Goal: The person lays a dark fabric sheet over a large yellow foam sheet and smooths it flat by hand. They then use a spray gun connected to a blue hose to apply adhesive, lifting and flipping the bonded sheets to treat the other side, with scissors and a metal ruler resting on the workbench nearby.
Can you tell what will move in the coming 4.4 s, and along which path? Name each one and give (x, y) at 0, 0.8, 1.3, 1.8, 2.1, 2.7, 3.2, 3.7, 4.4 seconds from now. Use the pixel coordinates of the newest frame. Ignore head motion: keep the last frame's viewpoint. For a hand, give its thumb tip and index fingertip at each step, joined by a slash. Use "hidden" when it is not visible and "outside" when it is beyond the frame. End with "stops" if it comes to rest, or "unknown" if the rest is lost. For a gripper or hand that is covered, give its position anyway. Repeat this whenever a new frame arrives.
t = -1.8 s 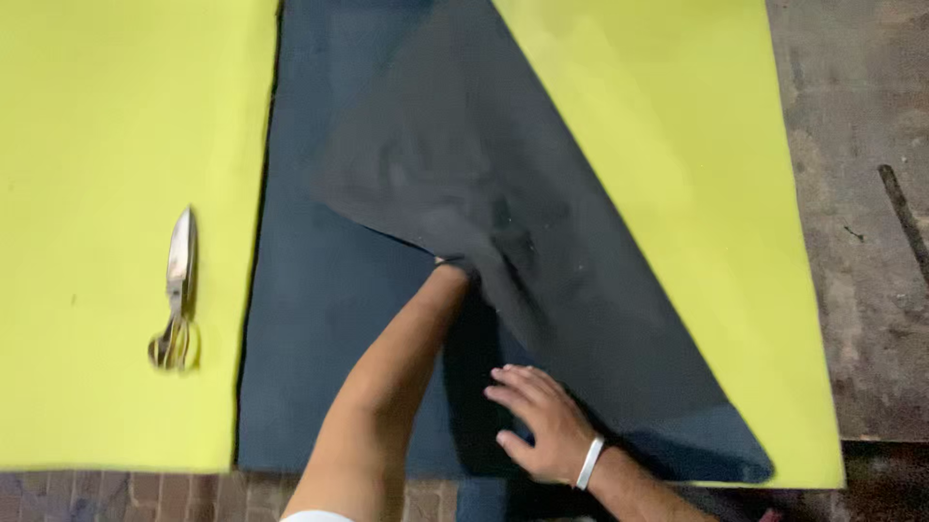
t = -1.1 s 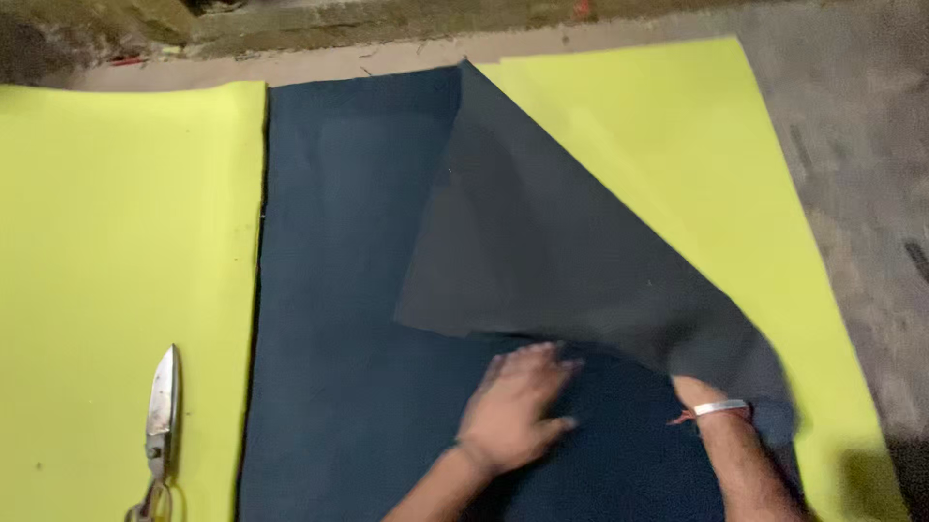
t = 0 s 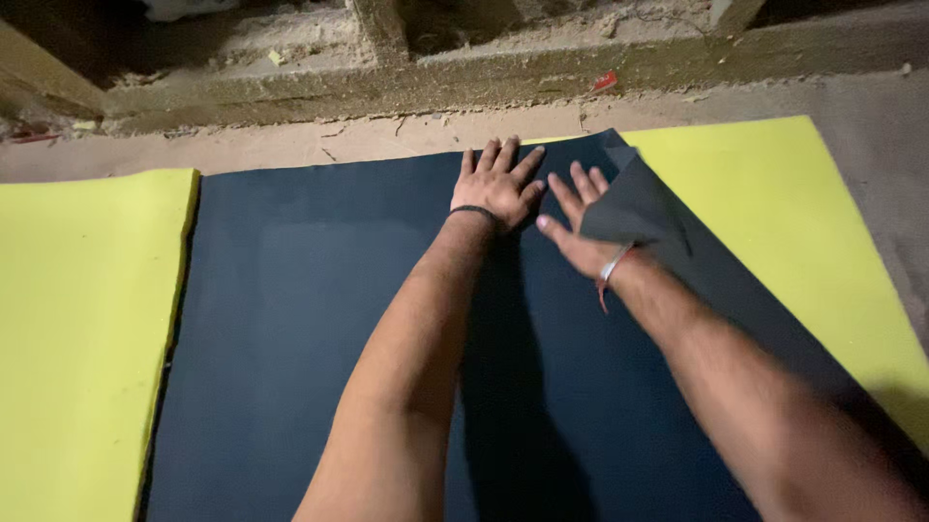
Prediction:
dark blue fabric sheet: (493, 362) (535, 519) outside outside outside outside (415, 500) (398, 445) (308, 419)
left hand: (543, 185)/(540, 146) (530, 369)/(514, 313) outside outside outside outside outside outside outside
right hand: (535, 222)/(548, 166) (539, 380)/(528, 331) outside outside outside outside outside outside outside

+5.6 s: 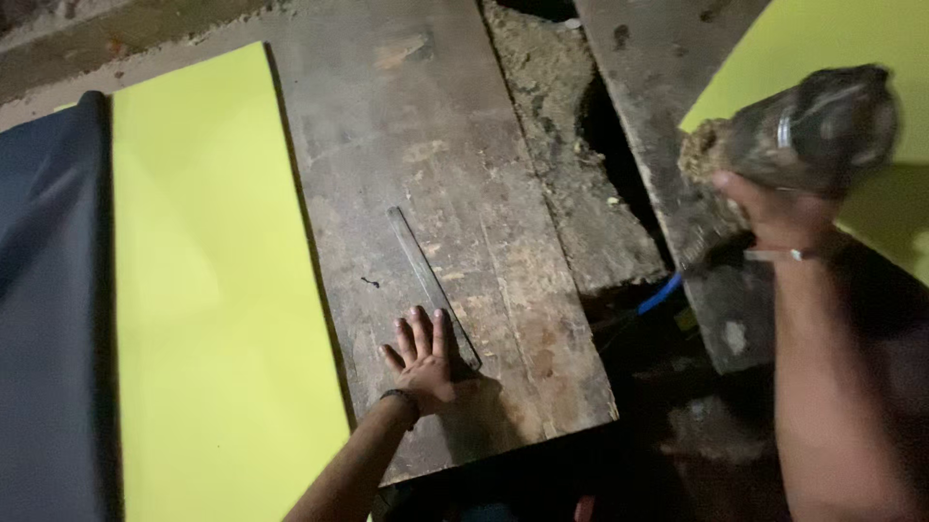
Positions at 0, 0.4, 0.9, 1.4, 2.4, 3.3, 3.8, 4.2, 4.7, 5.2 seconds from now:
glue-crusted metal spray gun: (784, 145) (583, 288) (156, 306) (74, 115) outside (375, 391) (240, 473) (270, 388) (286, 334) (185, 261)
blue air hose: (660, 294) outside outside (247, 463) (280, 417) outside outside outside outside outside
left hand: (477, 384)/(435, 313) (466, 408)/(451, 338) (274, 423)/(273, 427) outside (253, 492)/(265, 501) outside outside outside outside outside
right hand: (722, 179)/(749, 151) (561, 303)/(566, 265) (171, 441)/(199, 372) (116, 195)/(131, 208) (259, 62)/(271, 70) (395, 450)/(405, 443) outside (340, 446)/(356, 437) (348, 397)/(364, 388) (258, 336)/(277, 333)

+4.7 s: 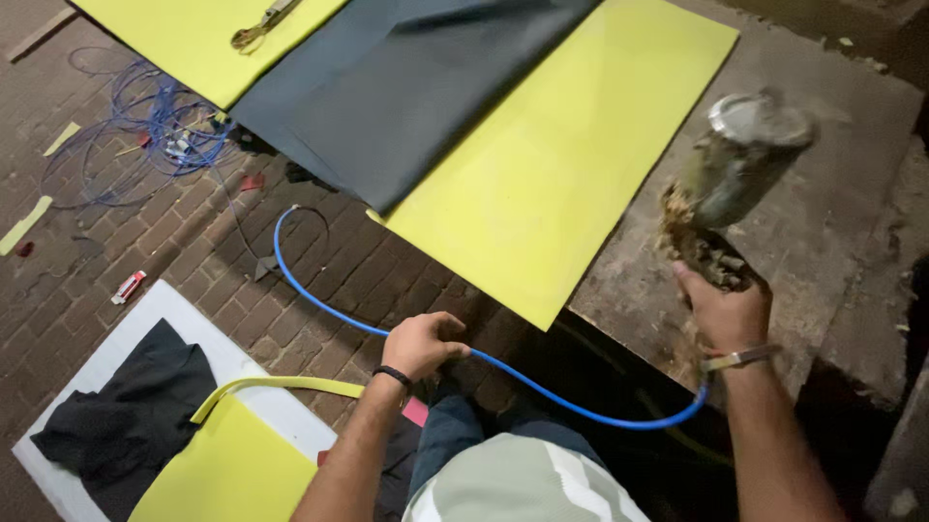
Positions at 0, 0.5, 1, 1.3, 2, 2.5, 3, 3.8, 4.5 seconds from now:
glue-crusted metal spray gun: (718, 196) (732, 111) (764, 110) (828, 46) (871, 30) (858, 94) (702, 198) outside outside
blue air hose: (486, 360) (496, 321) (518, 303) (522, 290) (532, 292) (529, 324) (502, 382) (678, 478) (837, 482)
left hand: (465, 354)/(458, 330) (470, 322)/(460, 303) (493, 302)/(481, 283) (499, 300)/(486, 285) (506, 306)/(493, 294) (504, 329)/(492, 312) (483, 381)/(480, 344) (506, 384)/(507, 363) (604, 385)/(600, 375)
right hand: (679, 265)/(687, 272) (685, 184)/(685, 193) (716, 175)/(719, 186) (755, 128)/(757, 143) (795, 101)/(798, 111) (780, 164)/(783, 172) (661, 272)/(666, 276) (919, 379)/outside (899, 352)/outside

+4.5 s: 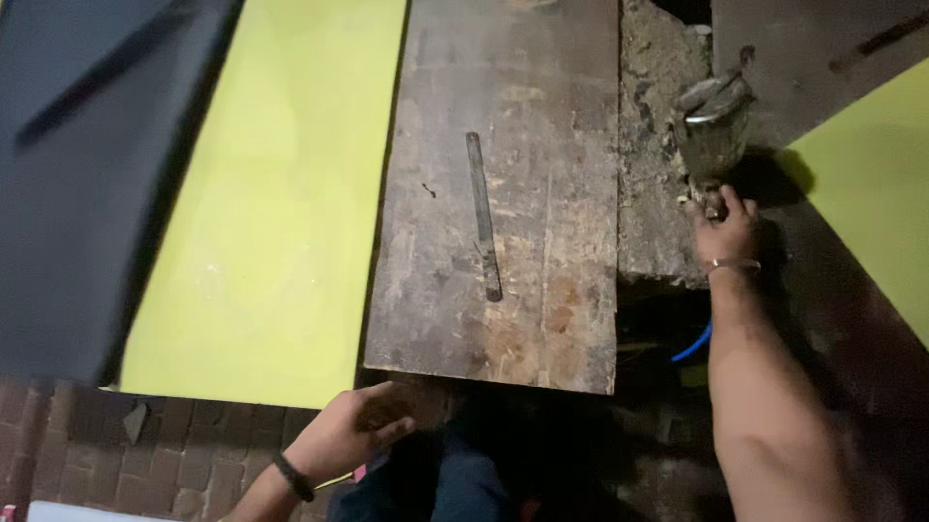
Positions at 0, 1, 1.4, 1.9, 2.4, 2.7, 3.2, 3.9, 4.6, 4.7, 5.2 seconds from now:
dark blue fabric sheet: (87, 174) (87, 174) (77, 181) (57, 215) outside (103, 239) (149, 233) (143, 196) (175, 147) (175, 147) (205, 158)
blue air hose: (694, 345) hidden hidden hidden hidden hidden (663, 344) stops
left hand: (411, 427)/(414, 409) (144, 327)/(141, 312) (50, 284)/(24, 271) (16, 276)/(17, 294) (74, 317)/(101, 287) (219, 331)/(210, 283) (375, 373)/(385, 321) (254, 274)/(241, 232) (299, 157)/(295, 124) (295, 136)/(284, 109) (281, 31)/(282, 37)
right hand: (688, 199)/(724, 180) (256, 300)/(260, 279) (114, 354)/(134, 330) (31, 379)/(58, 341) (34, 400)/outside (347, 406)/(352, 407) (412, 406)/(424, 413) (255, 332)/(268, 282) (362, 165)/(408, 135) (363, 163)/(409, 132) (268, 185)/(288, 139)

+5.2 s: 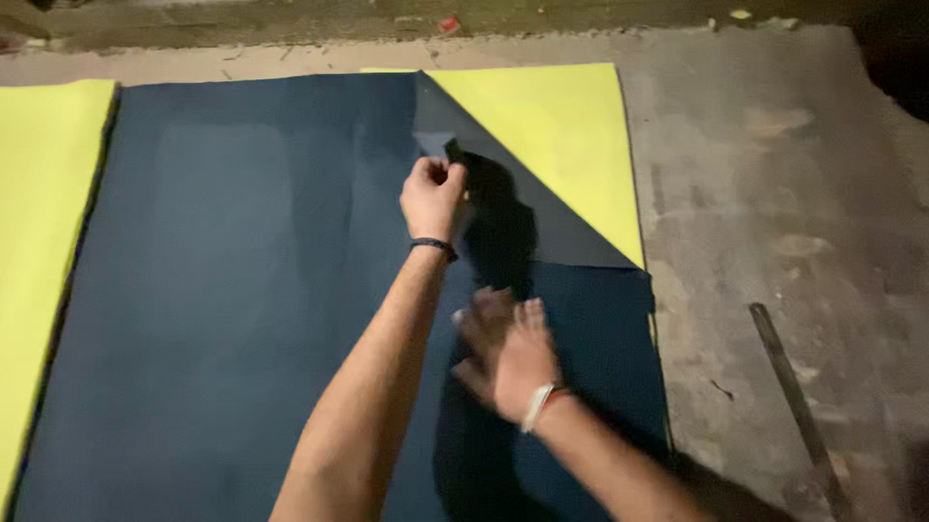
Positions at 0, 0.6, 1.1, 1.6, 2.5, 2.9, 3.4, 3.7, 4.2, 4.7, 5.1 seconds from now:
dark blue fabric sheet: (348, 304) (353, 273) (373, 289) stops
long flat metal ruler blade: (797, 409) (797, 409) (797, 409) (797, 409) (797, 409) (797, 409) (777, 371) (521, 395) outside outside outside
left hand: (461, 167)/(456, 171) (537, 120)/(525, 125) (478, 132)/(454, 94) (474, 123)/(451, 88) (565, 442)/(547, 382) outside outside outside outside outside outside
right hand: (465, 359)/(481, 298) (474, 160)/(481, 110) (520, 127)/(539, 81) (556, 139)/(612, 102) (573, 408)/(620, 366) outside/(606, 505) (780, 451)/(793, 432) (607, 482)/(605, 456) outside outside outside

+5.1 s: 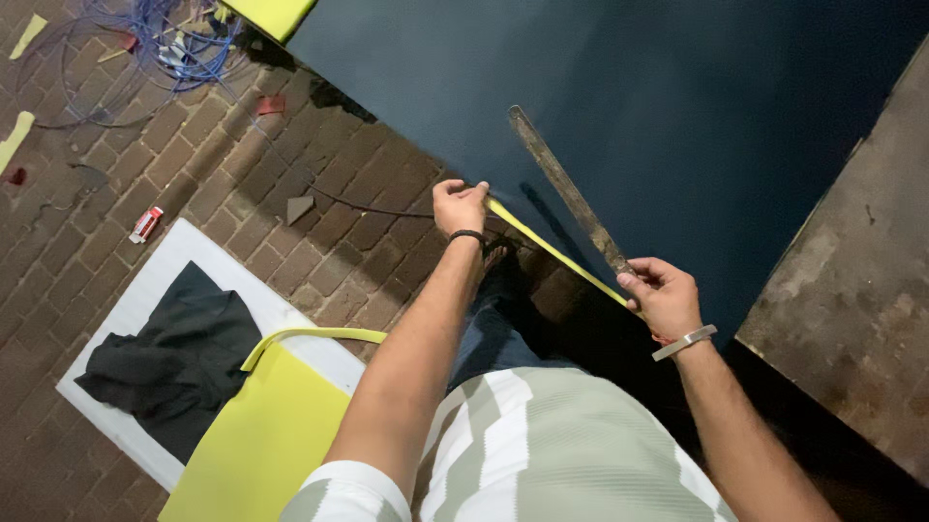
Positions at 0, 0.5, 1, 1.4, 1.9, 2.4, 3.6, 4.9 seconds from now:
long flat metal ruler blade: (570, 190) (550, 207) (521, 219) (545, 242) (593, 283) (647, 328) (707, 398) outside
thin yellow foam strip: (563, 258) (556, 254) (538, 242) (562, 263) (575, 281) (594, 312) (515, 336) hidden
left hand: (487, 175)/(460, 177) (481, 193)/(486, 196) (484, 195)/(489, 199) (472, 204)/(477, 206) (447, 219)/(460, 223) (427, 216)/(448, 222) (413, 220)/(413, 216) outside
right hand: (621, 275)/(623, 266) (615, 277)/(618, 266) (576, 257)/(576, 250) (603, 293)/(601, 285) (655, 336)/(653, 326) (715, 381)/(712, 369) (782, 463)/(790, 455) outside

